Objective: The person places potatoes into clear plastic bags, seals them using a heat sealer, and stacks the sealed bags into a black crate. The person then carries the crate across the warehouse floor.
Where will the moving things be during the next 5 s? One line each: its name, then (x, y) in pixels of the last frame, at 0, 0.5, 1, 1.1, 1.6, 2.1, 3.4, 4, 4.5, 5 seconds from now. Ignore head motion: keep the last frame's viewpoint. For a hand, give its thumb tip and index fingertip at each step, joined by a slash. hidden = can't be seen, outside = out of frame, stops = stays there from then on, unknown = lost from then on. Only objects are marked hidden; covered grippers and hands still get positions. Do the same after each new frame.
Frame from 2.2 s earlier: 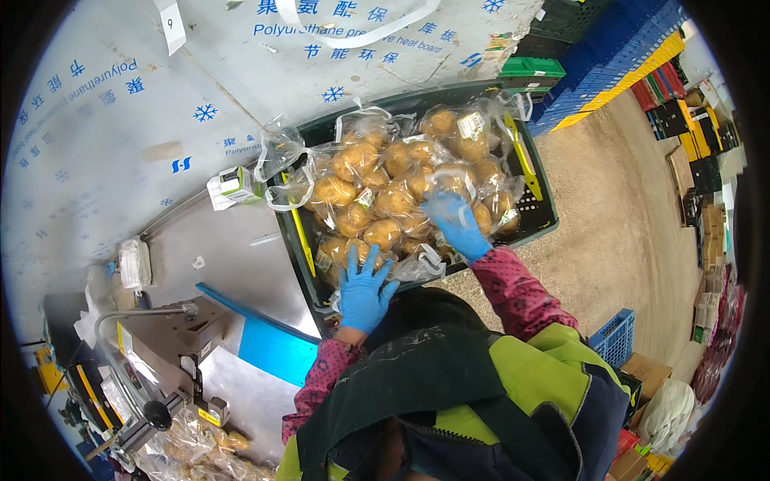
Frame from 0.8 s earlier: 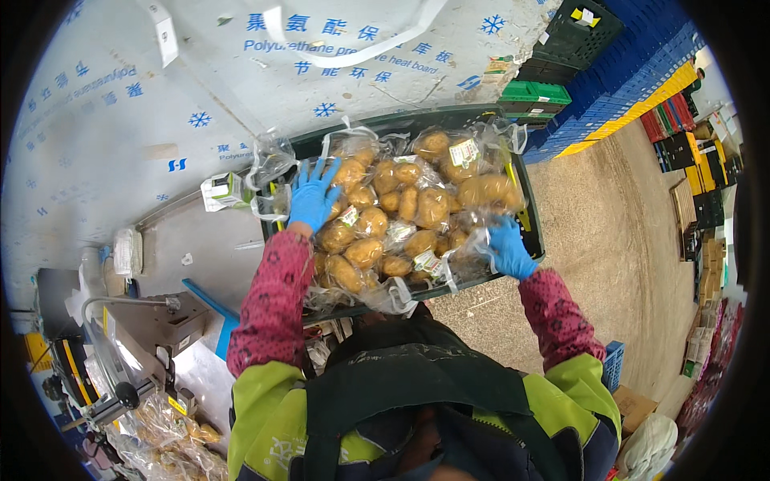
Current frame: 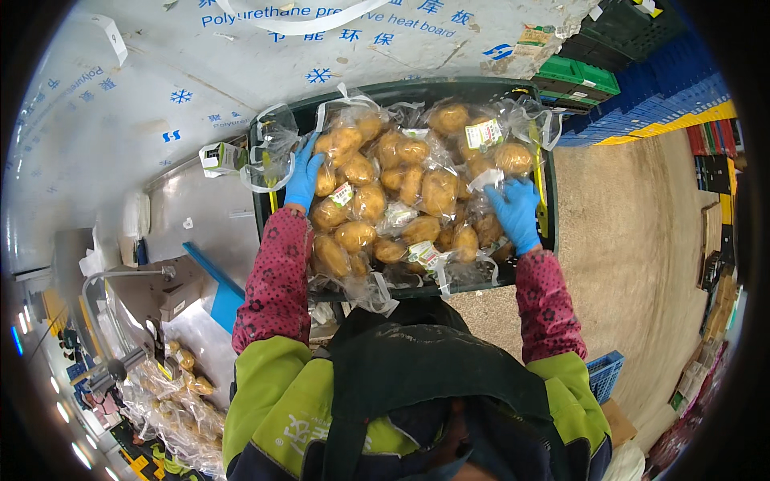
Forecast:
dark crate of bagged potatoes: (405, 192) (405, 192) (405, 192) (405, 192) (405, 192) (405, 192) (402, 194) (406, 189) (410, 183) (422, 204)
clear bag of potatoes: (416, 172) (411, 170) (423, 178) (419, 176) (427, 177) (490, 261) stops
left hand: (323, 155)/(318, 133) (331, 159)/(321, 135) (409, 202)/(403, 150) (405, 203)/(400, 158) (401, 228)/(411, 188) (362, 248)/(385, 214) (272, 201)/(264, 194) (276, 200)/(280, 203) (280, 184)/(286, 194) (278, 183)/(292, 195)
right hand: (492, 192)/(500, 184) (437, 206)/(444, 168) (439, 220)/(451, 182) (434, 223)/(447, 179) (464, 201)/(462, 165) (363, 168)/(344, 144) (538, 193)/(559, 180) (525, 200)/(541, 181) (529, 159)/(526, 179) (531, 214)/(525, 227)

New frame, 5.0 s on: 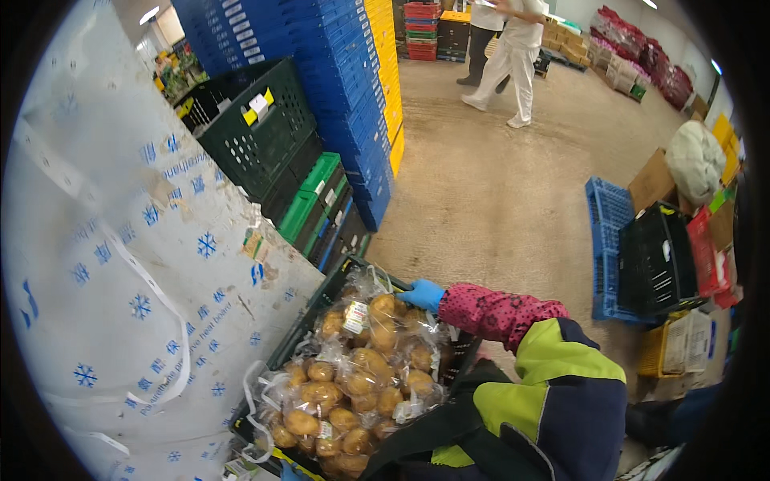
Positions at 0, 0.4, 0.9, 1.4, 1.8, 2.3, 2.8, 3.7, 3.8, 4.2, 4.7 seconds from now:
dark crate of bagged potatoes: (355, 379) (379, 373) (467, 302) (509, 253) (502, 215) (502, 173) (459, 149) (443, 154) (440, 155) (436, 168) (435, 162)
left hand: (280, 462)/(295, 459) (313, 474)/(324, 474) (374, 346)/(380, 357) (429, 227)/(429, 236) (424, 181)/(425, 191) (438, 140)/(438, 147) (406, 151)/(410, 157) (423, 162)/(430, 162) (424, 165)/(430, 165) (426, 183)/(426, 187) (473, 180)/(473, 190)
right hand: (395, 298)/(407, 304) (439, 282)/(443, 288) (548, 257)/(545, 265) (589, 255)/(586, 263) (586, 224)/(584, 232) (569, 183)/(569, 187) (510, 122)/(511, 127) (447, 118)/(450, 122) (447, 119)/(450, 122) (441, 123)/(446, 124) (443, 130)/(448, 132)

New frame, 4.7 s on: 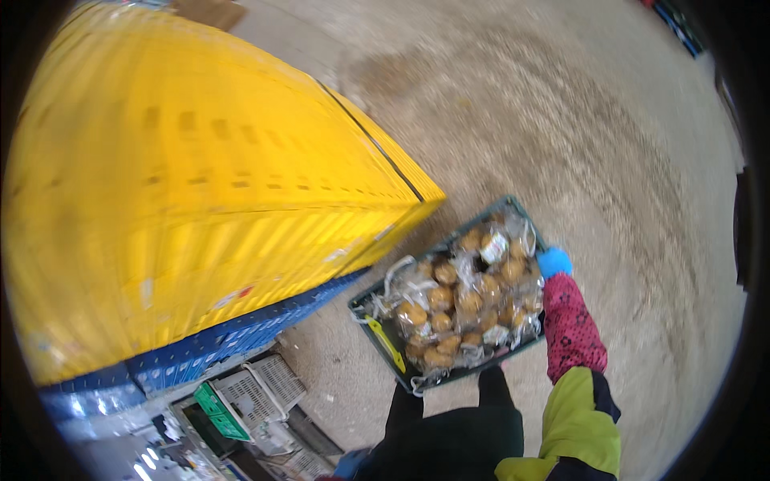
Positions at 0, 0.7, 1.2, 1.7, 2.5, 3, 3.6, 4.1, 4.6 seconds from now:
dark crate of bagged potatoes: (455, 298) (464, 278) (464, 278) (464, 278) hidden hidden hidden hidden hidden
right hand: (539, 249)/(548, 254) (535, 421)/(539, 422) (551, 430)/(555, 423) (625, 380)/(627, 375) (697, 181)/(693, 189) (626, 3)/(628, 8) outside outside outside

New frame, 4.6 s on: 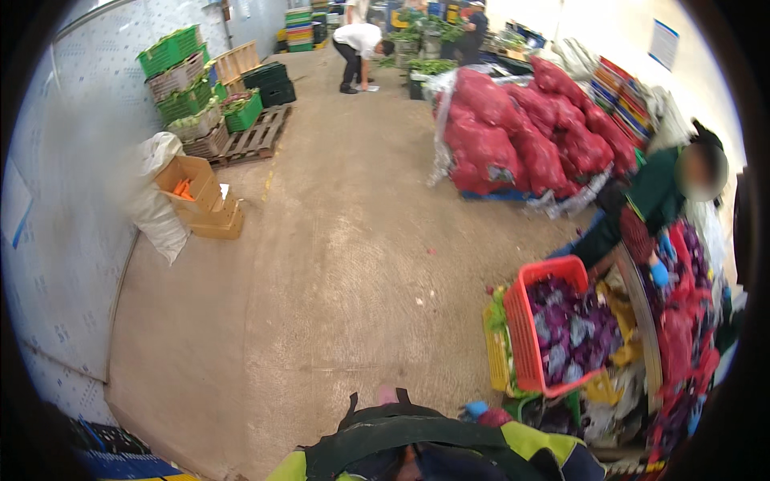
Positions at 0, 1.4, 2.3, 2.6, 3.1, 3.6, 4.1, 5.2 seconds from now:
left hand: (318, 439)/(322, 439) (281, 196)/(287, 200) (283, 127)/(288, 131) (283, 117)/(287, 121) (283, 105)/(287, 108) (279, 100)/(281, 103) (278, 92)/(283, 94) (237, 97)/(238, 101)
right hand: (462, 410)/(460, 405) (383, 199)/(385, 202) (349, 123)/(350, 127) (349, 121)/(350, 124) (336, 89)/(336, 92) (338, 90)/(338, 93) (327, 83)/(327, 85) (284, 74)/(287, 78)

